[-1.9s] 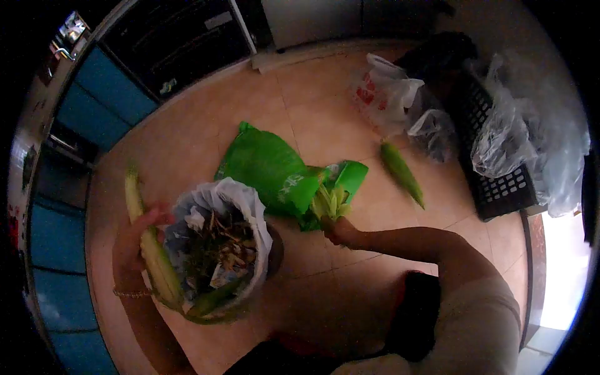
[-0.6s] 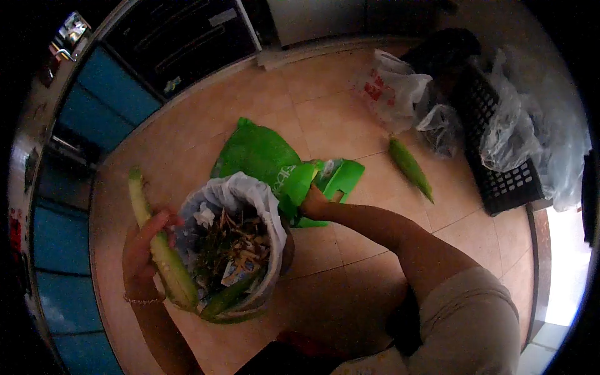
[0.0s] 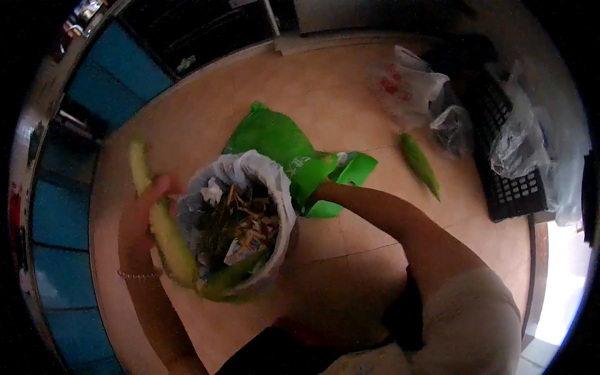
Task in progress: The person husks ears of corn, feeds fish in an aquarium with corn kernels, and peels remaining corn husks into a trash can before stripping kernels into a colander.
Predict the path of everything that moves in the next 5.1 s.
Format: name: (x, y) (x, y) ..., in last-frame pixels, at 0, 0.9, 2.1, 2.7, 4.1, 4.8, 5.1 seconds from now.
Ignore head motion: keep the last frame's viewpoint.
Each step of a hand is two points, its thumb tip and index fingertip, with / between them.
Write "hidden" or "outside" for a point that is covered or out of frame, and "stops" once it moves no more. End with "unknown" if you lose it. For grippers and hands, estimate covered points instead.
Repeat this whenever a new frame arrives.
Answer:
pale corn cob with sparse kernels: (159, 217) (133, 182) (152, 162) (148, 188) (157, 180) (142, 185) (147, 179)
green corn husks with stalk: hidden hidden hidden hidden hidden (168, 220) (171, 208)
left hand: (164, 178)/(173, 181) (120, 135)/(134, 146) (173, 172)/(154, 165) (136, 178)/(158, 163) (150, 173)/(161, 165) (147, 181)/(125, 158) (146, 165)/(138, 157)
right hand: (307, 194)/(297, 183) (174, 183)/(177, 174) (138, 104)/(166, 121) (137, 73)/(158, 143) (147, 129)/(154, 145) (137, 134)/(144, 152) (145, 131)/(155, 156)

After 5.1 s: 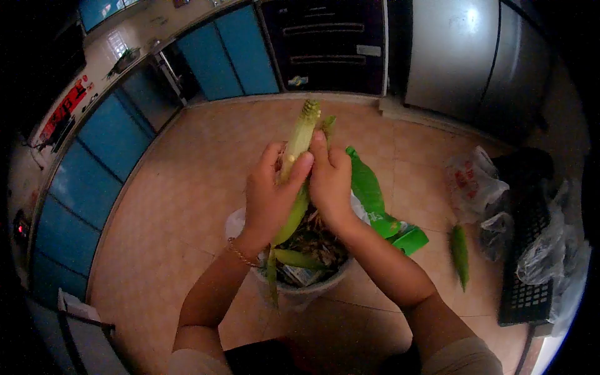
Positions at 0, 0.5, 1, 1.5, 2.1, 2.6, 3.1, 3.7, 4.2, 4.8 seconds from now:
pale corn cob with sparse kernels: (293, 169) (281, 153) (262, 147) (257, 156) (288, 129) (245, 131) (284, 139) (280, 145) (280, 150) (281, 163)
green corn husks with stalk: (300, 202) (307, 181) (305, 200) (307, 214) (316, 191) (304, 201) (298, 212) (297, 225) (303, 225) (307, 226)
left hand: (307, 160)/(293, 148) (288, 147)/(289, 150) (257, 131)/(270, 143) (243, 131)/(259, 136) (295, 150)/(294, 157) (251, 137)/(266, 156) (289, 158)/(299, 172) (276, 148)/(294, 164) (270, 144)/(290, 162) (272, 148)/(287, 165)
right hand: (317, 135)/(304, 156) (331, 138)/(318, 146) (335, 139)/(327, 159) (347, 165)/(343, 188) (365, 128)/(355, 149) (331, 154)/(333, 169) (295, 230)/(302, 194) (285, 227)/(289, 211) (287, 224)/(297, 205) (304, 227)/(305, 205)

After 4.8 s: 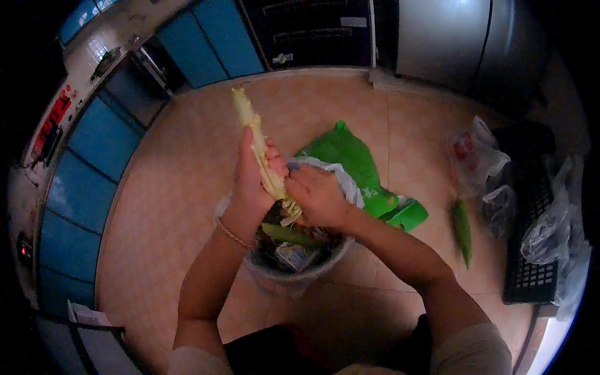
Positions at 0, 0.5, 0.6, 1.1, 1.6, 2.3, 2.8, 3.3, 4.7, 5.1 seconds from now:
pale corn cob with sparse kernels: (260, 145) (252, 135) (258, 138) (281, 133) (267, 141) (266, 144) (242, 145) (259, 155) (266, 177) (295, 163)
green corn husks with stalk: (293, 210) (392, 178) (421, 180) (395, 232) hidden hidden hidden hidden hidden hidden
left hand: (248, 130)/(267, 146) (251, 128)/(264, 145) (256, 129)/(269, 145) (278, 115)/(287, 131) (265, 123)/(275, 143) (260, 127)/(272, 144) (239, 133)/(255, 148) (243, 166)/(274, 169) (247, 173)/(252, 182) (258, 187)/(260, 190)
right hand: (291, 211)/(289, 188) (382, 193)/(377, 171) (404, 191)/(401, 176) (391, 230)/(389, 234) (367, 232)/(373, 225) (346, 212)/(349, 209) (382, 215)/(378, 208) (276, 201)/(280, 172) (289, 204)/(290, 190) (316, 177)/(300, 186)

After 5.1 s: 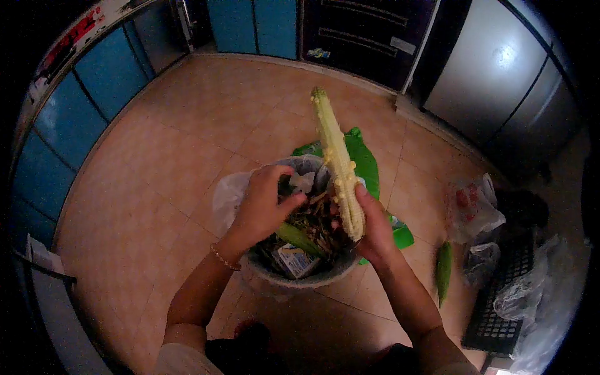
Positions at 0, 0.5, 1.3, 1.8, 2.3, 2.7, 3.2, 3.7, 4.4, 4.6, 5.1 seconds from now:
pale corn cob with sparse kernels: (340, 164) (306, 179) (316, 179) (317, 191) (349, 162) (326, 180) (352, 170) (355, 161) (385, 165) (368, 167) (323, 163)
left hand: (289, 176)/(286, 179) (310, 156)/(298, 160) (315, 166)/(305, 164) (308, 173)/(301, 182) (315, 182)/(313, 178) (318, 190)/(315, 202) (301, 186)/(305, 199) (340, 217)/(322, 196) (305, 199)/(307, 202) (299, 190)/(293, 172) (293, 194)/(312, 198)
right hand: (362, 187)/(335, 189) (317, 207)/(303, 205) (336, 195)/(322, 190) (334, 197)/(313, 199) (362, 177)/(340, 174) (342, 189)/(324, 185) (366, 177)/(344, 169) (363, 176)/(356, 158) (388, 176)/(386, 161) (378, 175)/(371, 162) (317, 206)/(316, 217)

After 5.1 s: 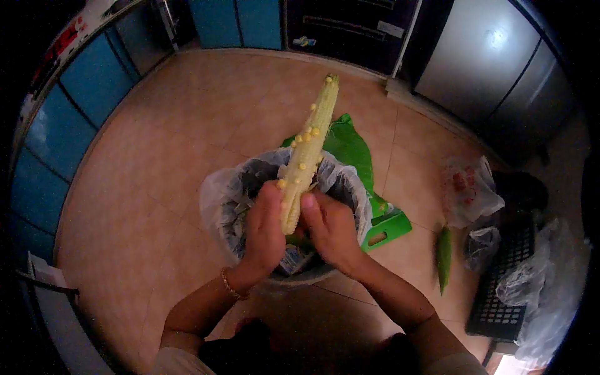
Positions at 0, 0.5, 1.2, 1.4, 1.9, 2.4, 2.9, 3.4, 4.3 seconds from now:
pale corn cob with sparse kernels: (307, 155) (309, 160) (317, 168) (316, 167) (322, 163) (303, 153) (314, 161) (295, 152) (258, 137)
left hand: (275, 190)/(298, 191) (249, 185)/(286, 191) (271, 214)/(280, 208) (266, 212)/(277, 207) (267, 212)/(273, 201) (250, 199)/(279, 200) (252, 194)/(277, 197) (246, 187)/(285, 183) (227, 179)/(285, 176)
right hand: (304, 200)/(304, 211) (324, 198)/(328, 199) (316, 165)/(336, 181) (322, 174)/(338, 182) (302, 187)/(328, 184) (319, 189)/(323, 183) (331, 178)/(333, 179) (289, 205)/(302, 200) (283, 232)/(292, 227)

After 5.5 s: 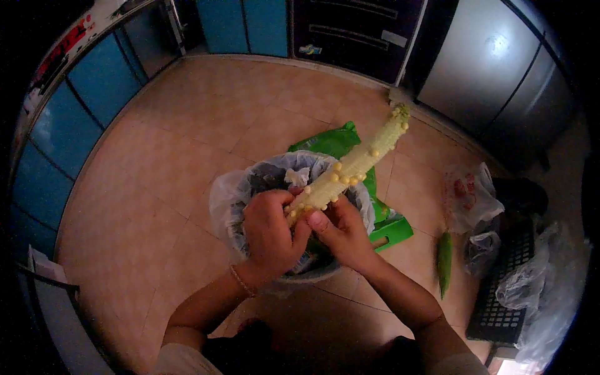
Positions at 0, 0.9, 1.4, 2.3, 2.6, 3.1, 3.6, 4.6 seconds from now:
pale corn cob with sparse kernels: (349, 169) (314, 167) (317, 173) (342, 177) (317, 187) (333, 178) (318, 184) (319, 169)
left hand: (306, 213)/(289, 197) (300, 163)/(288, 175) (291, 170)/(294, 173) (299, 188)/(299, 194) (303, 180)/(304, 186) (282, 186)/(287, 200) (305, 199)/(302, 205) (307, 209)/(298, 212)
right hand: (312, 214)/(307, 194) (321, 212)/(331, 198) (327, 213)/(325, 206) (367, 201)/(327, 225) (339, 212)/(310, 234) (355, 195)/(313, 224) (350, 193)/(311, 230) (343, 182)/(317, 200)

